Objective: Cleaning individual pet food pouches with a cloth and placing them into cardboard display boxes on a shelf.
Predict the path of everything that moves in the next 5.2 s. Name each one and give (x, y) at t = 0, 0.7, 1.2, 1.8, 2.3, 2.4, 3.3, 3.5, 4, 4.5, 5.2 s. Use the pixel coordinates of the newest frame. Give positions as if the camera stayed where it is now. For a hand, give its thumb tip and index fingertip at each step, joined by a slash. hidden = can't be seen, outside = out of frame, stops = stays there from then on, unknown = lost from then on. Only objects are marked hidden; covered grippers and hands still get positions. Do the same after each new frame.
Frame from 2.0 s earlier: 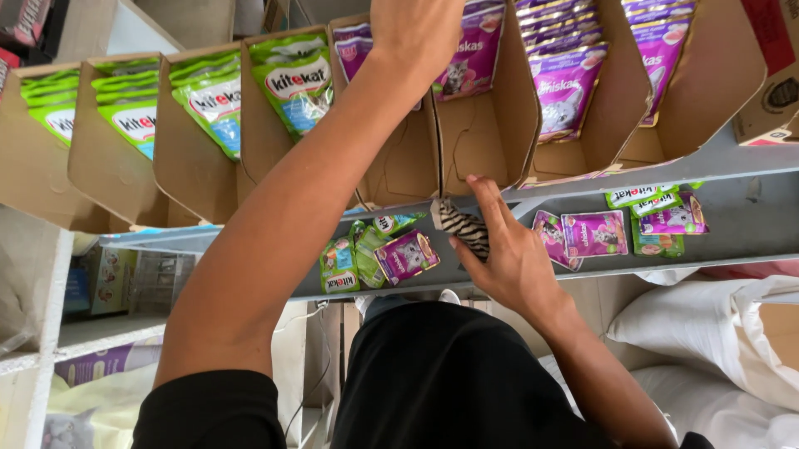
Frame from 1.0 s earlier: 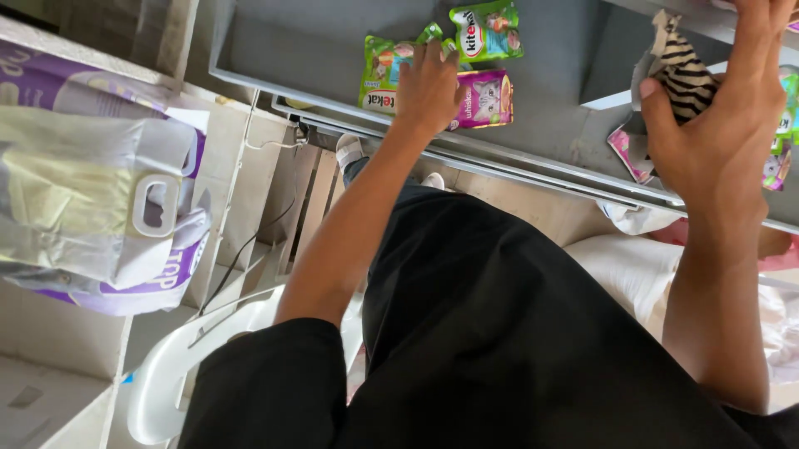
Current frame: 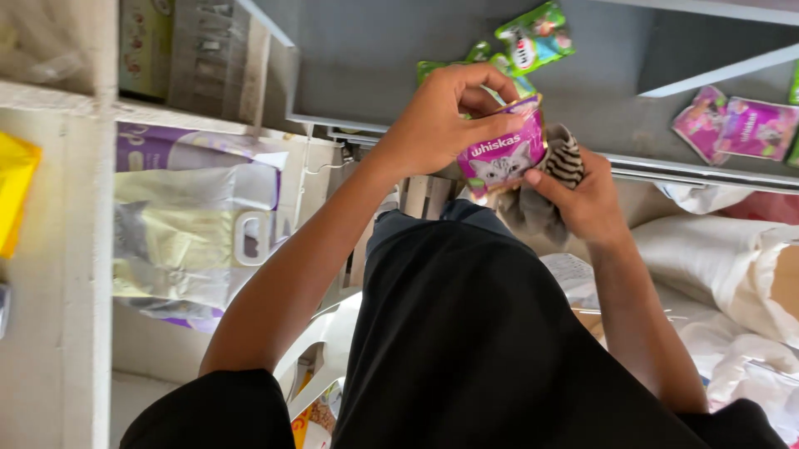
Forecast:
purple Whiskas pouch: (502, 150) (416, 117) (408, 121) (405, 100) (405, 95) (408, 97) hidden hidden (420, 85) (437, 80) (403, 87)
black and beige striped cloth: (552, 181) (566, 169) (423, 140) (423, 135) (423, 132) (414, 144) (407, 137) (421, 120) (414, 137) (402, 149) (420, 130)
left hand: (515, 128)/(515, 107) (374, 101)/(416, 90) (349, 105)/(429, 102) (344, 110)/(438, 109) (347, 115)/(438, 119) (347, 113)/(433, 111) (346, 112)/(411, 101) (354, 111)/(449, 105) (332, 104)/(415, 99) (340, 99)/(424, 107) (333, 91)/(420, 86)
right hand: (532, 177)/(539, 171) (621, 179)/(599, 122) (394, 184)/(421, 119) (401, 180)/(419, 102) (403, 186)/(415, 107) (390, 197)/(400, 117) (372, 205)/(376, 119) (396, 173)/(414, 91) (393, 191)/(406, 113) (371, 213)/(372, 133) (403, 184)/(411, 107)

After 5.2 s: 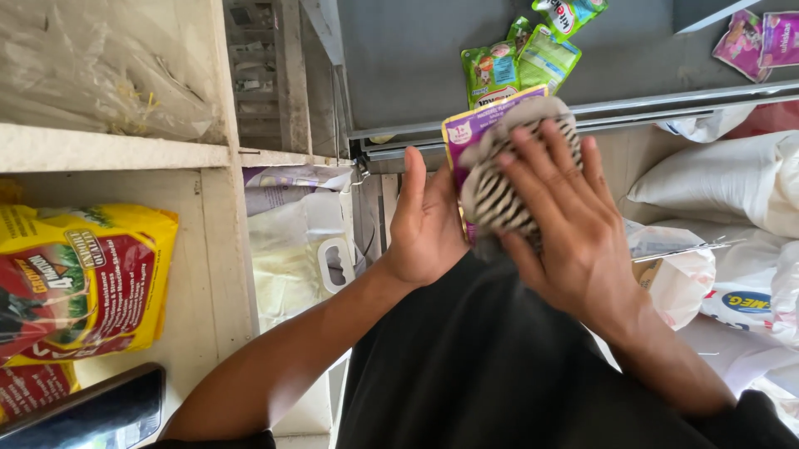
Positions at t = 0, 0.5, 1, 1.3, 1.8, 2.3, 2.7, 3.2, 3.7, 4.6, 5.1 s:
purple Whiskas pouch: (481, 135) (505, 129) (508, 122) (513, 125) (495, 133) (492, 132) (482, 139) (488, 131) (490, 134) (459, 129) (459, 132)
black and beige striped cloth: (514, 175) (495, 210) (504, 197) (502, 203) (522, 182) (499, 207) (514, 182) (498, 213) (500, 220) (497, 228) (515, 201)
left hand: (409, 152)/(503, 132) (410, 156)/(505, 158) (428, 163)/(518, 155) (428, 159)/(518, 160) (465, 154)/(514, 144) (452, 149)/(497, 169) (452, 147)/(503, 137) (443, 145)/(494, 144) (449, 149)/(493, 150) (407, 134)/(462, 112) (414, 135)/(472, 113)
right hand: (500, 229)/(506, 155) (489, 274)/(472, 201) (489, 262)/(478, 191) (484, 265)/(474, 200) (510, 236)/(514, 165) (498, 266)/(476, 201) (513, 236)/(502, 168) (498, 275)/(474, 215) (488, 284)/(465, 225) (490, 288)/(474, 227) (509, 256)/(502, 192)

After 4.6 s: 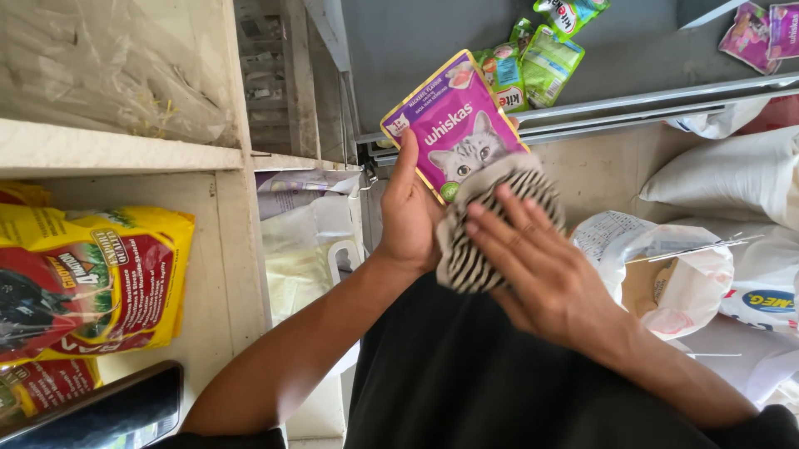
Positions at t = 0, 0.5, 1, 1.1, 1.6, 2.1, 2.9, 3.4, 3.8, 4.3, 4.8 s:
purple Whiskas pouch: (457, 130) (457, 133) (462, 141) (469, 134) (471, 149) (473, 135) (497, 158) (488, 160) (491, 116) (505, 127) (486, 167)
black and beige striped cloth: (497, 224) (513, 198) (557, 166) (495, 212) (527, 174) (505, 172) (551, 197) (620, 156) (489, 188) (511, 189) (528, 164)
left hand: (407, 136)/(459, 114) (414, 137)/(469, 114) (420, 133)/(482, 112) (421, 136)/(478, 120) (427, 137)/(492, 124) (413, 153)/(497, 137) (469, 162)/(451, 111) (414, 137)/(493, 130) (423, 152)/(490, 143) (442, 166)/(516, 152) (449, 159)/(543, 151)
right hand: (492, 285)/(474, 224) (510, 253)/(500, 189) (557, 223)/(547, 163) (493, 260)/(477, 215) (534, 223)/(518, 170) (489, 228)/(492, 158) (500, 199)/(520, 186) (636, 165)/(632, 150) (482, 246)/(471, 178) (478, 253)/(487, 175) (510, 212)/(527, 135)

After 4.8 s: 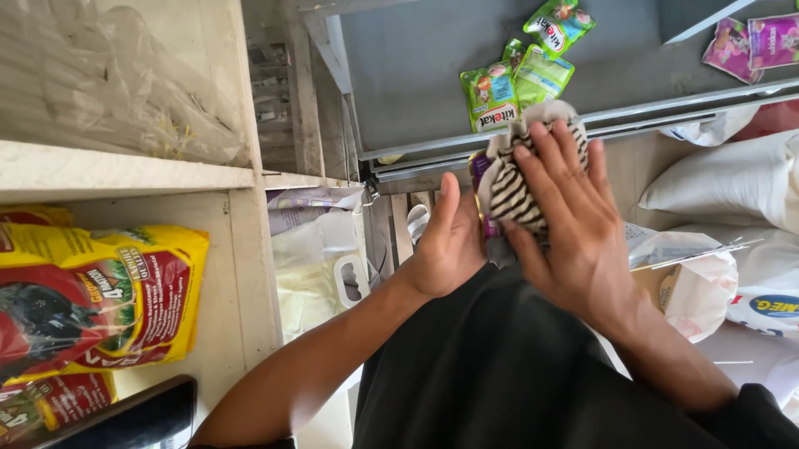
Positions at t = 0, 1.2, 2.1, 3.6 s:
purple Whiskas pouch: (484, 181) (476, 158) (487, 148) (484, 159)
black and beige striped cloth: (524, 177) (514, 180) (521, 191) (570, 180)
left hand: (448, 174)/(539, 163) (438, 171)/(519, 157) (464, 171)/(502, 152) (445, 154)/(487, 137)
right hand: (509, 223)/(522, 150) (500, 233)/(504, 157) (513, 242)/(510, 175) (573, 221)/(573, 158)

